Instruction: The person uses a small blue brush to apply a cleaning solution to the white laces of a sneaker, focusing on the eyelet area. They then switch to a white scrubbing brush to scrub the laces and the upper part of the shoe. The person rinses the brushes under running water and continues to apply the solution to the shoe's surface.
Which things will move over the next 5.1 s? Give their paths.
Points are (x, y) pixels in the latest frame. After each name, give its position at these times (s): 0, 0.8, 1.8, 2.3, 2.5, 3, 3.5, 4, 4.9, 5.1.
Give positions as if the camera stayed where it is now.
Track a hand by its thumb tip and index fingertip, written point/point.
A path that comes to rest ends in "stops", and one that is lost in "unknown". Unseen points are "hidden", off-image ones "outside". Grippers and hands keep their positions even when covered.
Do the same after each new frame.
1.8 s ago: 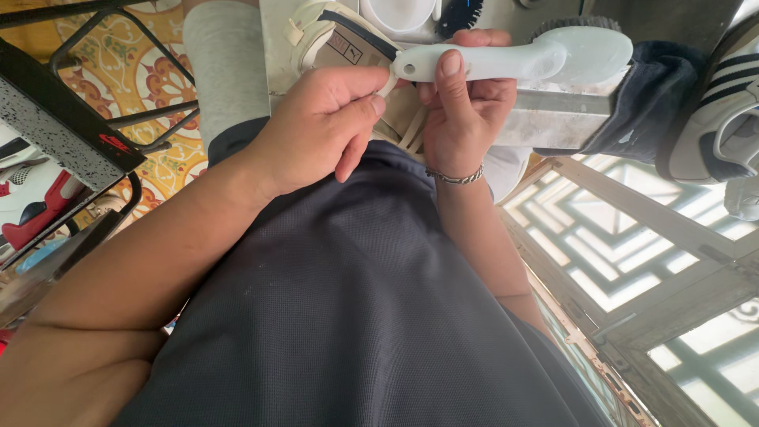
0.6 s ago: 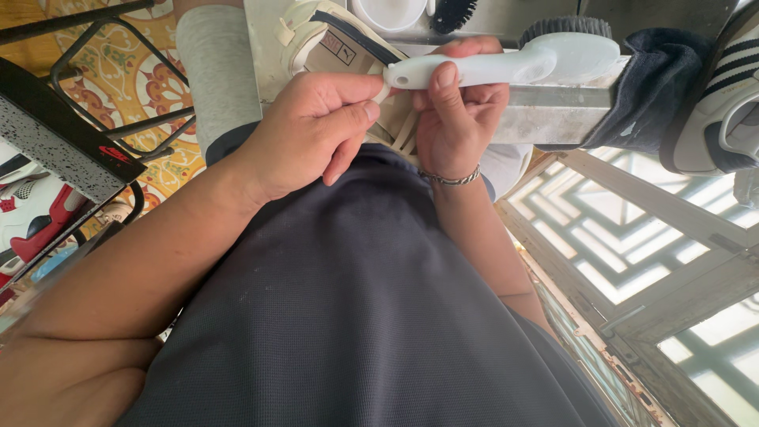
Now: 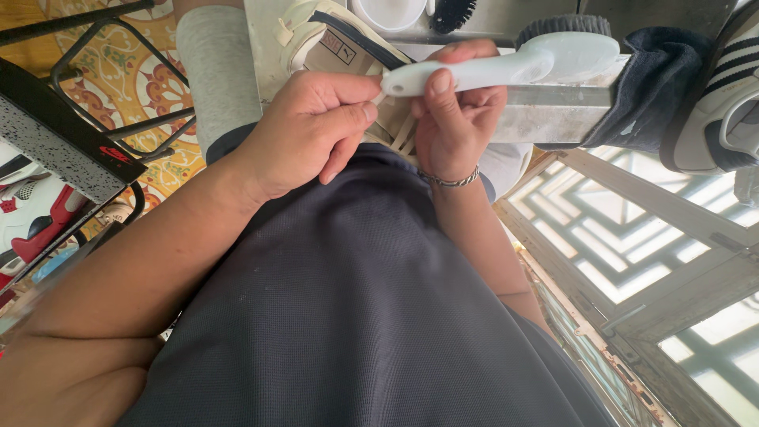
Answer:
white scrubbing brush with dark bristles: (508, 68) (507, 69) (563, 124) (549, 162) (527, 108) (518, 108) (520, 106) stops
cream strapped Puma shoe with black stripe: (356, 69) (355, 67) (393, 93) (396, 104) (395, 104) (390, 98) (389, 95) stops
left hand: (373, 105)/(394, 121) (370, 105)/(392, 121) (372, 112)/(368, 73) (397, 125)/(418, 101) (401, 133)/(424, 118) (402, 122)/(426, 111) (402, 122)/(430, 111) (405, 117)/(421, 131) (397, 120)/(426, 121) (398, 120)/(429, 116)
right hand: (444, 70)/(453, 62) (440, 74)/(455, 55) (539, 109)/(545, 96) (499, 131)/(522, 119) (478, 96)/(490, 74) (455, 100)/(468, 79) (457, 104)/(466, 83) (463, 104)/(471, 82) (454, 105)/(467, 84) (453, 105)/(462, 81)

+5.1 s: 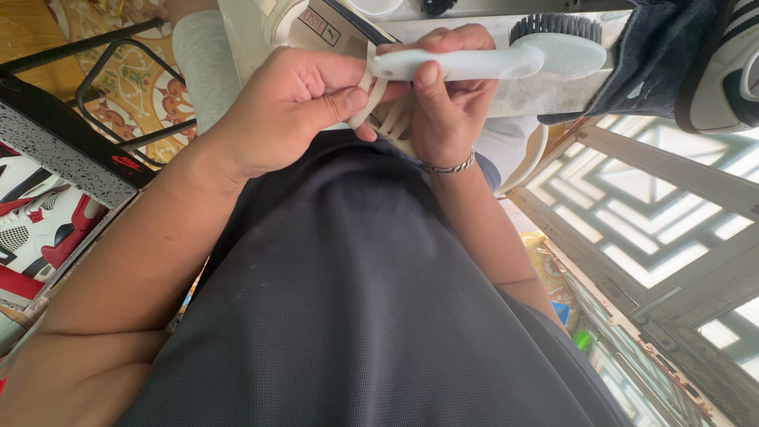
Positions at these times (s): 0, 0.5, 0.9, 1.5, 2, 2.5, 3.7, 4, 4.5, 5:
white scrubbing brush with dark bristles: (493, 62) (488, 68) (487, 66) (486, 62) (481, 67) (484, 64) (495, 65) (490, 66) (488, 72) (487, 76)
left hand: (365, 93)/(399, 87) (366, 98)/(394, 97) (364, 96)/(395, 91) (362, 94)/(390, 93) (367, 96)/(390, 102) (361, 97)/(394, 80) (364, 104)/(382, 84) (363, 103)/(385, 73) (364, 107)/(387, 84) (370, 109)/(385, 101)
right hand: (422, 73)/(431, 48) (412, 79)/(424, 56) (411, 79)/(423, 59) (409, 76)/(424, 56) (405, 77)/(418, 54) (409, 70)/(425, 54) (433, 77)/(441, 52) (425, 80)/(433, 53) (411, 89)/(424, 61) (408, 95)/(422, 70)

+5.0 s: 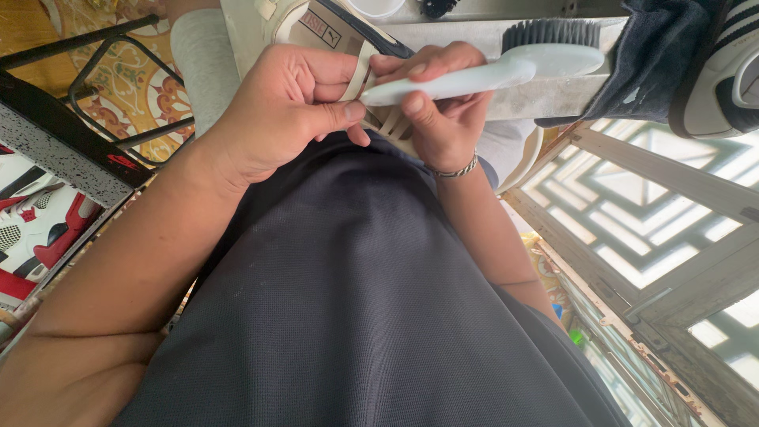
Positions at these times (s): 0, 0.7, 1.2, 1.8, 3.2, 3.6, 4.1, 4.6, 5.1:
white scrubbing brush with dark bristles: (489, 75) (487, 73) (542, 64) (590, 120) outside (450, 68) (404, 111) (410, 112) (462, 92)
cream strapped Puma shoe with black stripe: (356, 69) (355, 66) (359, 74) (365, 76) (321, 20) (371, 26) (403, 26) (403, 37) (404, 47)
left hand: (371, 107)/(386, 99) (364, 107)/(387, 93) (362, 92)/(383, 68) (346, 111)/(348, 69) outside outside outside/(430, 4) outside/(442, 16) (264, 4)/(437, 31)
right hand: (409, 94)/(423, 68) (408, 89)/(421, 66) (551, 63)/(542, 42) (537, 115)/(551, 105) outside (458, 103)/(467, 53) (397, 136)/(412, 103) (407, 134)/(426, 104) (441, 102)/(469, 71)

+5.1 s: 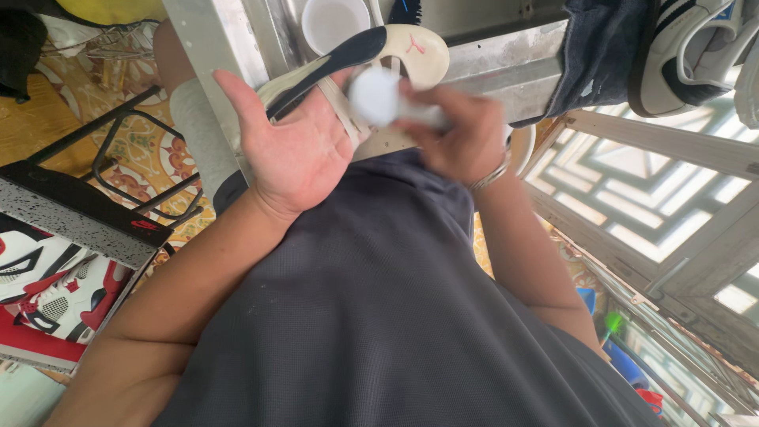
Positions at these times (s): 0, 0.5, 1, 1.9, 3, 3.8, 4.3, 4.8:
white scrubbing brush with dark bristles: (409, 109) (405, 108) (386, 127) (420, 137) (502, 25) outside outside outside
cream strapped Puma shoe with black stripe: (350, 78) (352, 86) (359, 80) (352, 83) outside outside stops
left hand: (208, 71)/(371, 61) (235, 101)/(364, 78) (224, 76)/(363, 76) (216, 59)/(384, 61) outside outside outside outside
right hand: (393, 121)/(409, 89) (387, 114)/(401, 80) (382, 139)/(386, 107) (413, 153)/(423, 127) (471, 59)/(485, 46) (412, 12)/outside outside outside

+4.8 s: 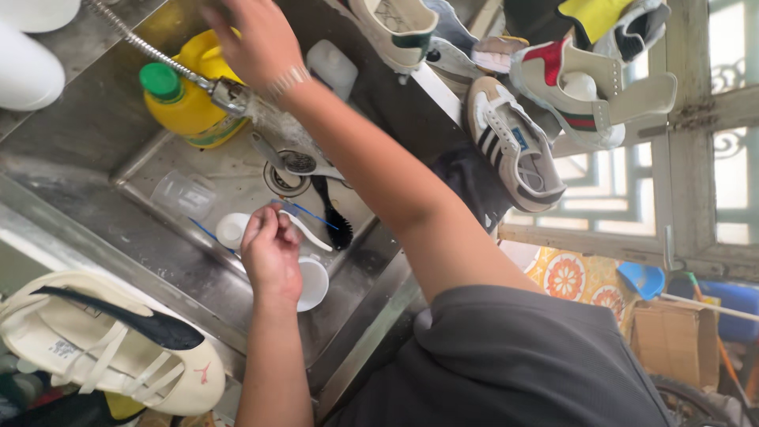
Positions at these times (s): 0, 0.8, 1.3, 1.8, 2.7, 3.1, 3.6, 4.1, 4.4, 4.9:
left hand: (268, 209)/(275, 208) (223, 248)/(234, 263) (186, 258)/(193, 267) (219, 229)/(220, 230) (294, 148)/(267, 121) (287, 174)/(270, 152) (277, 166)/(287, 161) (250, 152)/(258, 144) (320, 160)/(286, 134) (382, 180)/(331, 141)

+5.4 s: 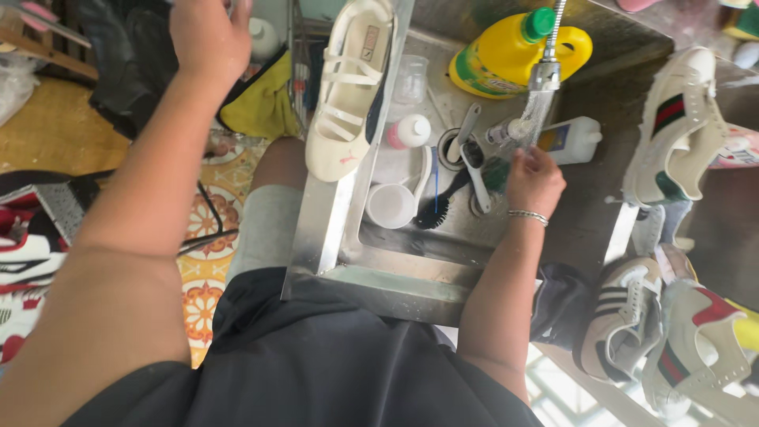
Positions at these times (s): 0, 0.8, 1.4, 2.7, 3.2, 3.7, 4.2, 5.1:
white scrubbing brush with dark bristles: (476, 173) (476, 173) (476, 173) (476, 173) (476, 173) (476, 173) (476, 173) (497, 155)
white bottle with blue label: (260, 40) (255, 47) (431, 298) (541, 363) (549, 369) (526, 335) (493, 202) (444, 169)
small white bottle cap: hidden hidden (419, 296) (446, 338) (448, 343) (451, 330) (348, 269) (345, 254)
right hand: (520, 150)/(534, 148) (494, 179)/(500, 173) (402, 292)/(439, 266) (511, 339)/(522, 338) (512, 342)/(513, 337) (501, 315)/(531, 310) (466, 212)/(505, 184) (475, 184)/(484, 171)

